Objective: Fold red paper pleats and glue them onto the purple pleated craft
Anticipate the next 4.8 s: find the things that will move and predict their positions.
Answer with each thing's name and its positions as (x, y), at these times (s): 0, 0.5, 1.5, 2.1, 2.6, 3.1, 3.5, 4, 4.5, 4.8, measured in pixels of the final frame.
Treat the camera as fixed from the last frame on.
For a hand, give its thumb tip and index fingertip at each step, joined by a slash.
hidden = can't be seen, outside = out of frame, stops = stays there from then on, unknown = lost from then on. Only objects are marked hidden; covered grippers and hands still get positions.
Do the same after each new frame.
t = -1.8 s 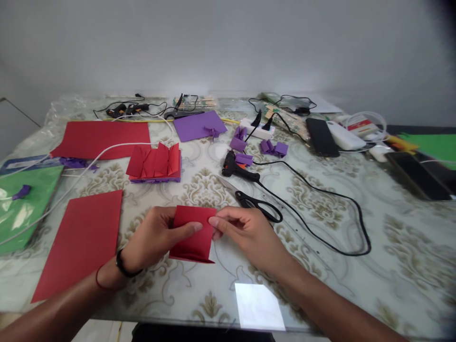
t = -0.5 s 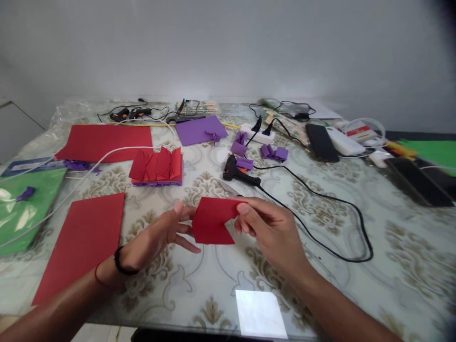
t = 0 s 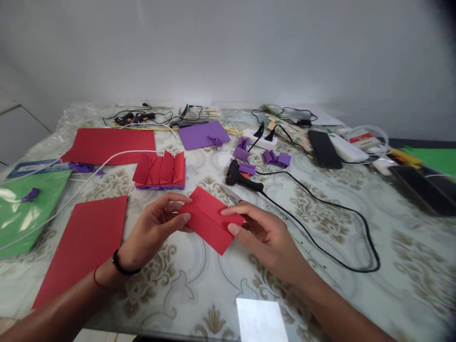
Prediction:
small folded red paper: (212, 219) (209, 218) (214, 231) (219, 217) (220, 218) (218, 224) (217, 225) (210, 216) (205, 215) (203, 214)
left hand: (192, 215)/(190, 202) (192, 213)/(192, 195) (196, 224)/(203, 220) (176, 200)/(177, 179) (173, 207)/(178, 188) (171, 203)/(179, 187) (192, 236)/(204, 205) (189, 222)/(196, 209) (187, 222)/(188, 221) (185, 225)/(175, 226)
right hand: (228, 224)/(220, 217) (224, 223)/(218, 214) (221, 223)/(213, 218) (232, 210)/(221, 206) (235, 208)/(222, 206) (232, 212)/(218, 211) (233, 212)/(218, 209) (232, 245)/(218, 209) (231, 226)/(226, 221) (234, 226)/(232, 228)

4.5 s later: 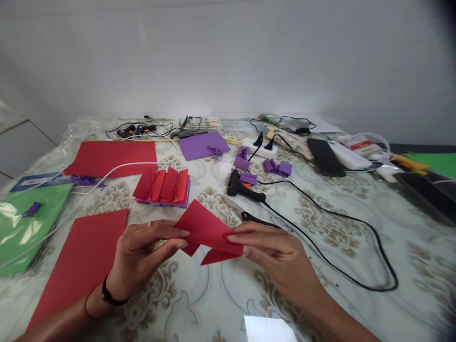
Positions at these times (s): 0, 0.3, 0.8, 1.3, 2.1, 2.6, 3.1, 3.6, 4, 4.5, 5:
small folded red paper: (207, 232) (204, 230) (206, 237) (207, 258) (216, 279) (209, 270) (208, 247) (199, 241) (207, 293) (199, 268) (208, 243)
left hand: (188, 239)/(189, 238) (186, 242)/(176, 243) (183, 248)/(173, 237) (191, 262)/(205, 245) (186, 272)/(205, 261) (190, 274)/(192, 264) (189, 258)/(174, 264) (194, 262)/(185, 217) (199, 287)/(211, 266) (204, 273)/(211, 258) (199, 258)/(187, 254)
right hand: (234, 244)/(228, 238) (236, 244)/(235, 246) (237, 242)/(235, 243) (235, 257)/(239, 260) (244, 267)/(234, 262) (238, 270)/(237, 268) (229, 263)/(221, 258) (226, 256)/(212, 265) (226, 279)/(210, 269) (224, 275)/(213, 280) (221, 256)/(217, 265)

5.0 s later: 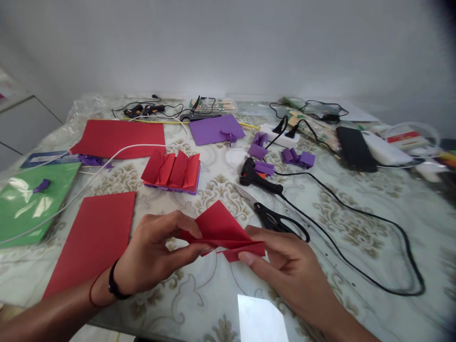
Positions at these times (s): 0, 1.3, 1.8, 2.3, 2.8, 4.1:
left hand: (213, 247)/(199, 242) (217, 243)/(207, 213) (221, 252)/(213, 247) (214, 239)/(206, 241) (211, 243)/(210, 239) (218, 241)/(213, 241)
right hand: (236, 247)/(231, 256) (227, 245)/(228, 256) (220, 250)/(226, 264) (223, 241)/(230, 261) (240, 243)/(237, 250) (231, 238)/(248, 262)

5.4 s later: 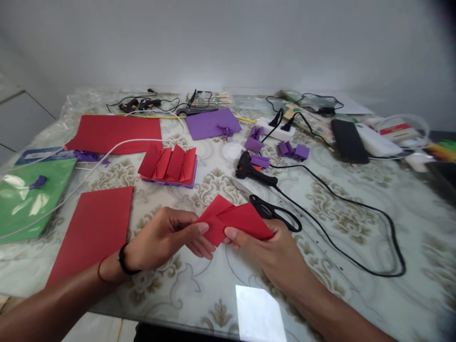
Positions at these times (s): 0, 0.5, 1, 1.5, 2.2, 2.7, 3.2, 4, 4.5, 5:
small folded red paper: (229, 219) (225, 226) (219, 229) (216, 233) (211, 252) (226, 261) (227, 232) (217, 208) (224, 218) (232, 204)
left hand: (213, 225)/(213, 247) (216, 242)/(211, 247) (209, 233)/(207, 220) (218, 247)/(222, 246) (210, 255)/(212, 251) (220, 269)/(217, 266) (219, 243)/(219, 239) (205, 221)/(201, 230) (207, 231)/(206, 233) (190, 208)/(185, 208)
right hand: (225, 229)/(230, 245) (219, 236)/(225, 249) (230, 238)/(230, 242) (224, 251)/(223, 250) (225, 267)/(221, 248) (219, 265)/(228, 267) (219, 246)/(233, 247) (226, 234)/(233, 228) (221, 239)/(228, 246) (235, 225)/(241, 235)

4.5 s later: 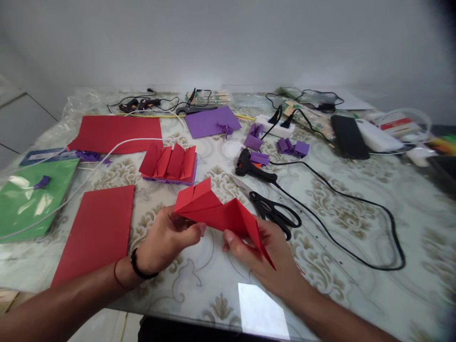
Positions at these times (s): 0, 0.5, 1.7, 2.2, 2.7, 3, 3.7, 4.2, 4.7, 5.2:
small folded red paper: (223, 214) (230, 200) (227, 232) (220, 215) (214, 209) (214, 215) (220, 212) (212, 231) (217, 226) (221, 216)
left hand: (207, 226)/(206, 228) (190, 204)/(185, 204) (221, 239)/(217, 251) (211, 226)/(207, 241) (205, 220)/(202, 233) (208, 225)/(208, 236) (206, 213)/(212, 230) (201, 228)/(214, 211) (198, 226)/(219, 228) (213, 251)/(217, 231)
right hand: (221, 234)/(227, 241) (234, 220)/(240, 230) (214, 248)/(229, 243) (233, 230)/(244, 223) (251, 201)/(237, 205) (230, 217)/(233, 227) (237, 212)/(233, 204) (237, 230)/(231, 235) (236, 217)/(231, 215) (240, 213)/(235, 208)

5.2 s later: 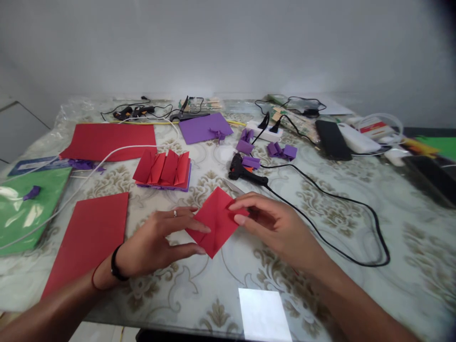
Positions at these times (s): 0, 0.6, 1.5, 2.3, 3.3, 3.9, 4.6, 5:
small folded red paper: (214, 221) (213, 230) (217, 244) (211, 227) (200, 228) (197, 222) (207, 220) (201, 272)
left hand: (207, 257)/(210, 236) (198, 257)/(203, 227) (202, 258)/(218, 239) (202, 240)/(205, 240) (197, 229)/(191, 240) (195, 225)/(189, 228) (174, 201)/(187, 201) (199, 251)/(207, 242)
right hand: (232, 217)/(227, 212) (236, 224)/(232, 221) (230, 245)/(213, 225) (226, 240)/(220, 234) (225, 228)/(224, 224) (226, 221)/(225, 232) (236, 218)/(235, 232) (232, 236)/(224, 235)

